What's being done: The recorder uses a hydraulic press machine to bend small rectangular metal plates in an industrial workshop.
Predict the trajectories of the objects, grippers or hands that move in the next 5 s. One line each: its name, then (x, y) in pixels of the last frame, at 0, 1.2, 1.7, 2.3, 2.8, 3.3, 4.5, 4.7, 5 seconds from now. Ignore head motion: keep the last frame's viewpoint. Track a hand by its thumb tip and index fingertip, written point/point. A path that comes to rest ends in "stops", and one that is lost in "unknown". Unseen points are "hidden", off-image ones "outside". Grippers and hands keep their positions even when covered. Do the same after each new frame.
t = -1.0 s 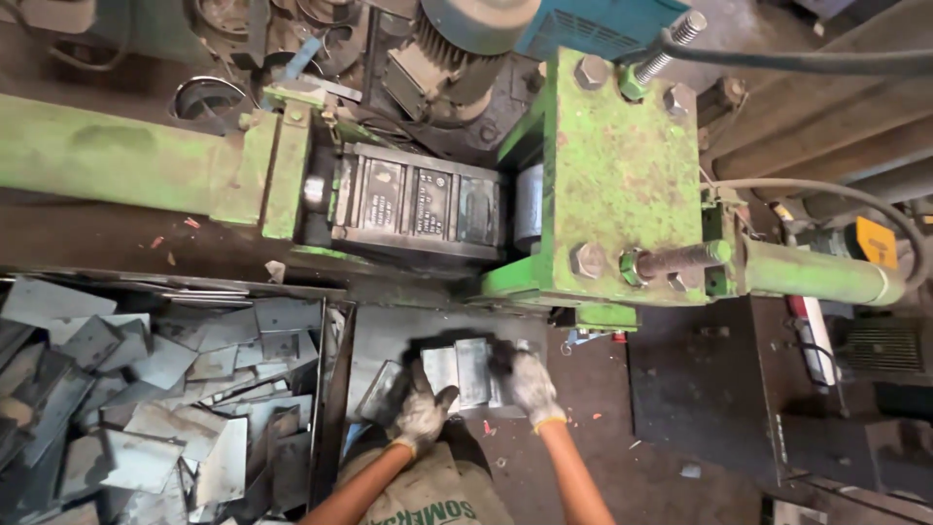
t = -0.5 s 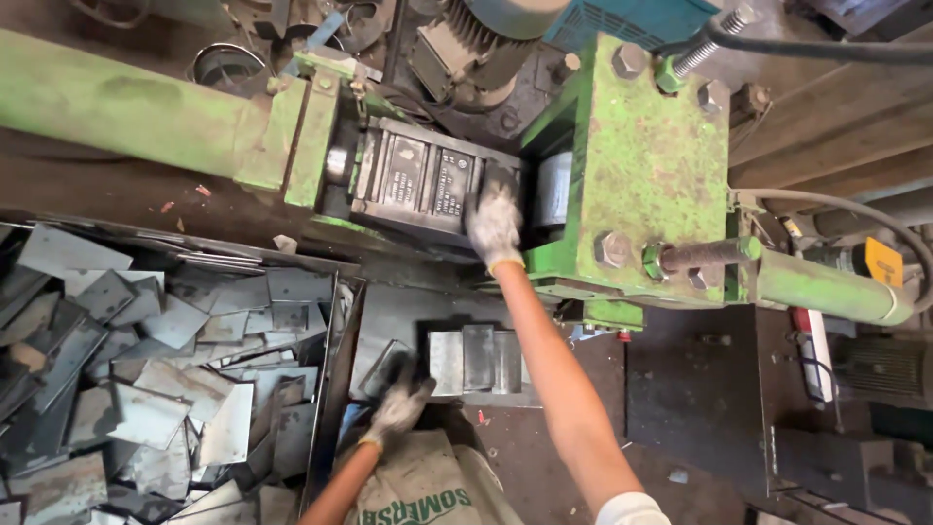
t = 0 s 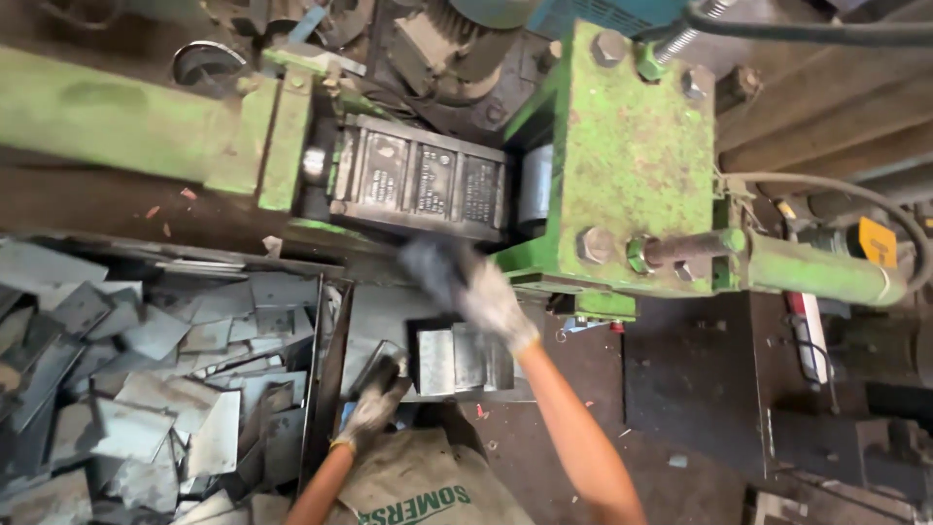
bluish rectangular metal plate: (432, 268) (395, 379) (395, 379) hidden hidden hidden hidden hidden hidden
dark stamped metal plate: (433, 182) (433, 182) (433, 182) (433, 182) (433, 182) (433, 182) (431, 197) (427, 191) (410, 188)
left hand: (405, 380)/(391, 362) (367, 387)/(368, 357) (364, 395)/(371, 356) (373, 380)/(380, 354) (375, 379)/(381, 356) (385, 380)/(390, 357) (379, 387)/(385, 360) stops
right hand: (453, 271)/(456, 239) (430, 219)/(445, 194) (428, 186)/(432, 186) (407, 179)/(438, 177) (401, 183)/(434, 182) (396, 179)/(433, 174) (372, 187)/(408, 174) (377, 189)/(419, 163) (399, 179)/(419, 171)

